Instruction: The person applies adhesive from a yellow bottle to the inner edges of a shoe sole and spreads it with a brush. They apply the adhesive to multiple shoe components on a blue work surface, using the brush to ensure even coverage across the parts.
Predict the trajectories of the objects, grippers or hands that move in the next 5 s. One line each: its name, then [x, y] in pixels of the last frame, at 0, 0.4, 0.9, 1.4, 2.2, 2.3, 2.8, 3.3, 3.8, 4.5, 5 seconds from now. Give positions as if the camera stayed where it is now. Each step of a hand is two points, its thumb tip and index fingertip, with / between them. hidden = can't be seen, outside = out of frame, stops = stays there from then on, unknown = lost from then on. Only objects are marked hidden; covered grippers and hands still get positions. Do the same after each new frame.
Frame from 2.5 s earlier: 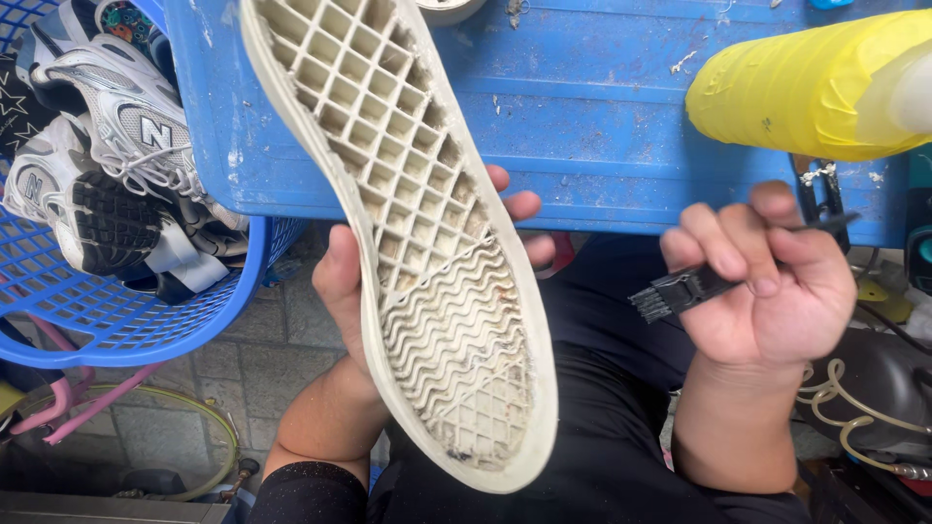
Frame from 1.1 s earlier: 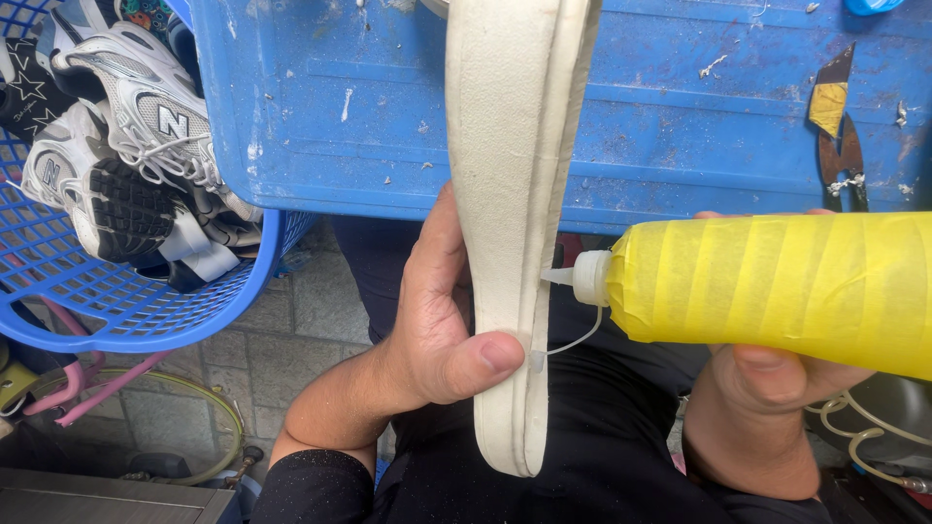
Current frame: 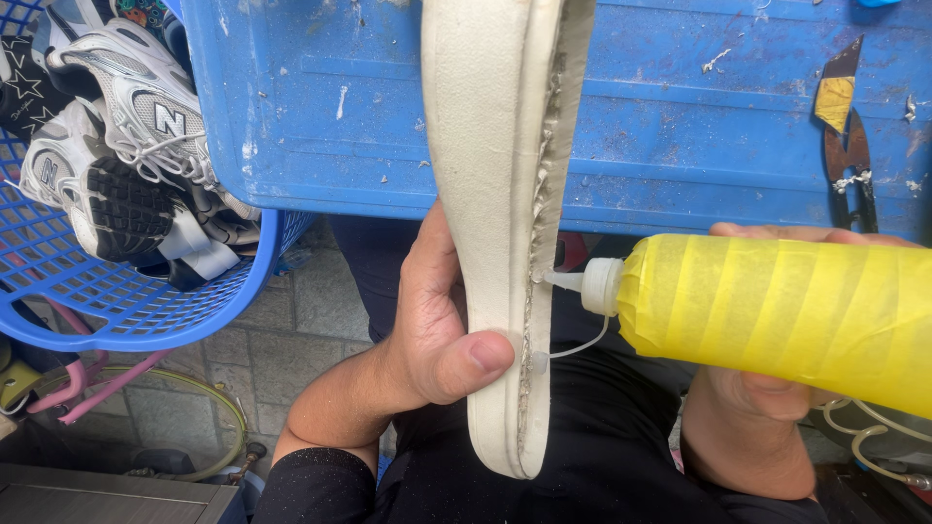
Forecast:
cream rubber shoe sole: [507, 204] [503, 203] [501, 206] [486, 201] [473, 192] [469, 192] [461, 194] [401, 192] [462, 207] [471, 209] [490, 211]
yellow glue bottle: [779, 313] [771, 328] [771, 326] [765, 333] [762, 338] [762, 338] [756, 334] [743, 307] [771, 182] [827, 111] [827, 111]
black brush: hidden hidden hidden hidden hidden hidden hidden hidden [696, 310] [751, 312] [719, 342]
left hand: [502, 345]/[516, 182] [500, 335]/[518, 180] [505, 332]/[518, 180] [490, 347]/[505, 192] [482, 353]/[504, 200] [479, 350]/[507, 204] [480, 350]/[505, 192] [447, 355]/[473, 150] [440, 283]/[518, 170] [487, 311]/[491, 163] [513, 317]/[499, 173]
right hand: [768, 339]/[872, 248] [717, 293]/[805, 301] [718, 271]/[816, 297] [792, 360]/[849, 280] [750, 377]/[826, 315] [745, 383]/[829, 317] [737, 377]/[825, 296] [739, 359]/[773, 275] [811, 184]/[683, 203] [845, 269]/[745, 286] [677, 320]/[735, 291]

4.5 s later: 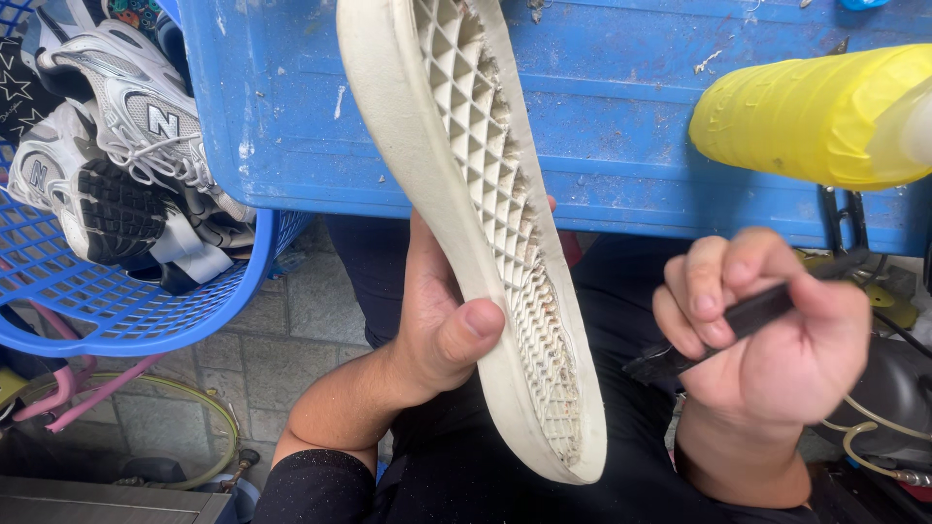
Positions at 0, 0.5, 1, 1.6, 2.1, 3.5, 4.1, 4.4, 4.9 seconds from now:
cream rubber shoe sole: [473, 211] [493, 213] [496, 213] [500, 213] [487, 213] [405, 225] [359, 268] [355, 298] [352, 333]
black brush: [750, 313] [720, 343] [711, 329] [731, 332] [729, 348] [758, 406] [788, 420] [792, 406] [785, 422]
left hand: [491, 314]/[492, 164] [517, 320]/[500, 174] [519, 321]/[500, 170] [519, 327]/[504, 175] [515, 337]/[498, 170] [465, 397]/[519, 213] [472, 418]/[510, 198] [429, 455]/[466, 180] [390, 470]/[439, 188]
right hand: [843, 270]/[744, 287] [678, 322]/[736, 293] [655, 301]/[708, 291] [673, 299]/[732, 291] [671, 315]/[727, 302] [704, 373]/[770, 343] [764, 408]/[833, 374] [776, 387]/[841, 371] [770, 409]/[835, 383]

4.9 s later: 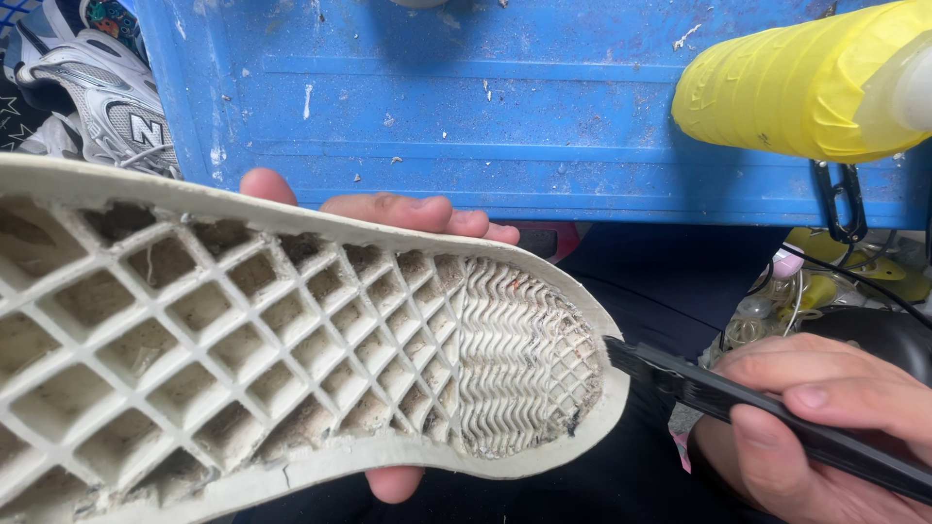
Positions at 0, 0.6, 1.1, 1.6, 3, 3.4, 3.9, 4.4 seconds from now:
cream rubber shoe sole: [299, 349] [306, 377] [289, 316] [282, 378] [416, 432] [431, 434] [447, 425] [461, 414]
yellow glue bottle: [805, 84] [805, 84] [816, 95] [876, 223] [794, 311] [795, 310] [796, 330] [786, 346]
black brush: [772, 415] [879, 302] [730, 233] [749, 283] hidden hidden hidden hidden
left hand: [341, 490]/[393, 190] [376, 488]/[182, 190] [174, 303]/[330, 167] [330, 504]/[198, 177] [175, 475]/[405, 309] [385, 466]/[224, 497] [361, 501]/[244, 517] [484, 469]/outside
right hand: [757, 402]/[823, 373] outside/[882, 273] [886, 142]/[676, 126] outside/[832, 190] [813, 357]/[853, 274] [802, 357]/[837, 270] [787, 372]/[840, 287] [807, 390]/[786, 330]

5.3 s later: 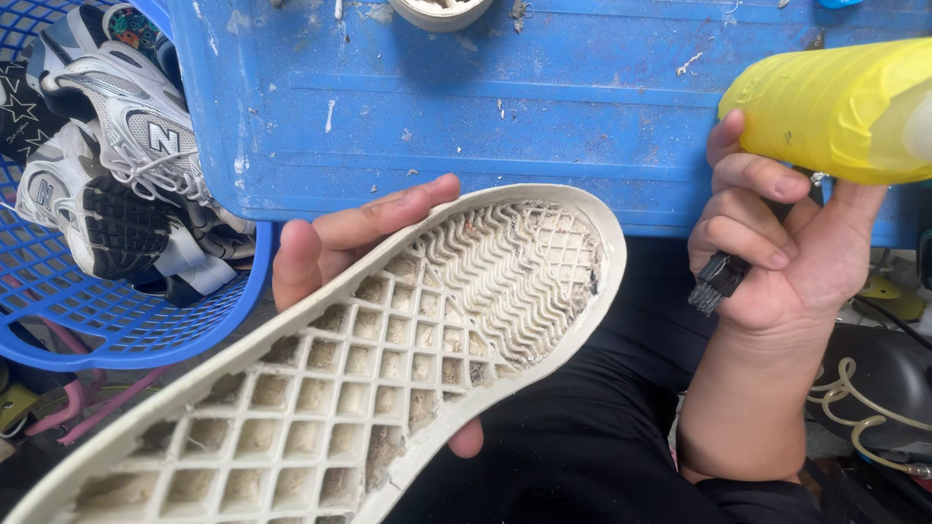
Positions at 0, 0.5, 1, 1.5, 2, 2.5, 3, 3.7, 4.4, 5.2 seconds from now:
cream rubber shoe sole: [357, 378] [325, 376] [339, 384] [356, 385] [365, 393] [383, 388] [403, 387] [450, 378] [487, 355] [535, 355]
yellow glue bottle: [833, 111] [803, 113] stops
black brush: hidden [792, 347] [736, 303] [730, 291] [749, 302] [752, 303] [752, 311] [772, 335] [769, 306] [793, 276]
left hand: [293, 239]/[441, 202] [462, 475]/[300, 197] [468, 485]/[308, 194] [499, 457]/[346, 223] [483, 466]/[329, 244] [473, 472]/[308, 238] [474, 476]/[292, 284] [513, 461]/[321, 391] [552, 412]/[404, 460] [532, 457]/[506, 502]
right hand: [901, 138]/[756, 166] outside/[809, 283] [695, 289]/[733, 271] [667, 273]/[705, 259] [715, 275]/[752, 275] [709, 280]/[753, 277] [709, 283]/[750, 280] [769, 296]/[814, 298] [753, 278]/[799, 272] [769, 254]/[813, 239]

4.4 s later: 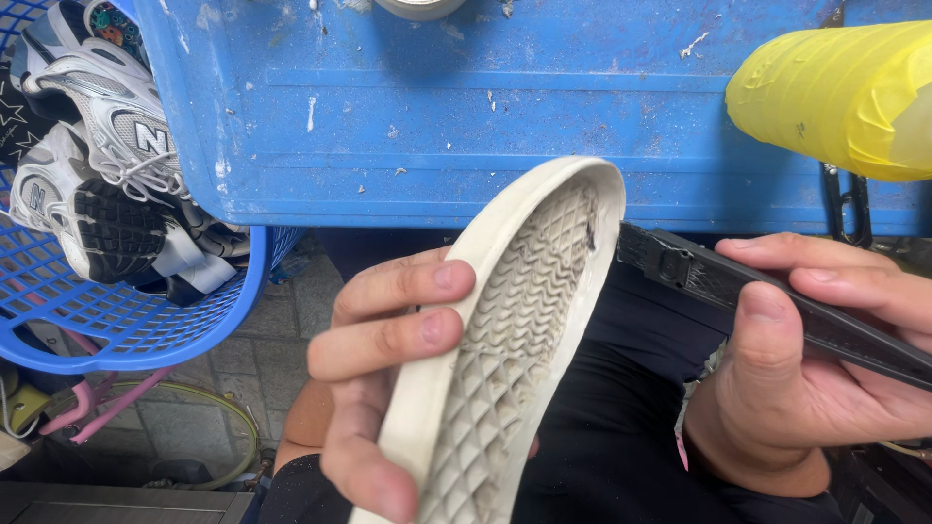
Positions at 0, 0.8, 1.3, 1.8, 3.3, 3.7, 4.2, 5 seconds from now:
cream rubber shoe sole: [488, 371] [540, 363] [538, 363] [520, 348] [533, 342] [535, 341] [528, 342] [516, 314]
black brush: [794, 309] [821, 276] [831, 261] [848, 328] [775, 298] [809, 291] [796, 281] [797, 314]
left hand: [558, 428]/[397, 497] [536, 470]/outside [546, 451]/outside [561, 394]/[496, 487] [556, 420]/[525, 510] [552, 418]/[525, 511] [552, 421]/[515, 515] [554, 400]/[412, 332]
right hand: [777, 279]/[827, 272] [796, 253]/[845, 235] [814, 259]/[862, 236] [868, 334]/[930, 303] [734, 257]/[807, 256] [776, 257]/[837, 262] [776, 255]/[819, 252] [832, 289]/[795, 262]

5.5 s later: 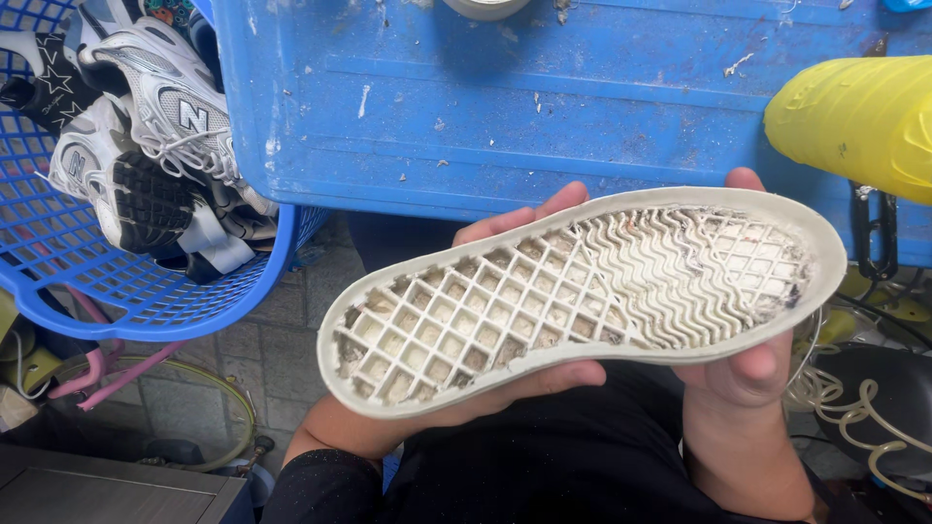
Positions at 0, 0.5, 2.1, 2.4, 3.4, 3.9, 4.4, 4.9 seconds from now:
cream rubber shoe sole: [582, 295] [575, 303] hidden outside stops
left hand: [588, 397]/[540, 228] [338, 482]/[499, 235] unknown
right hand: [753, 363]/[734, 197] [763, 337]/[703, 181] outside outside outside outside outside outside

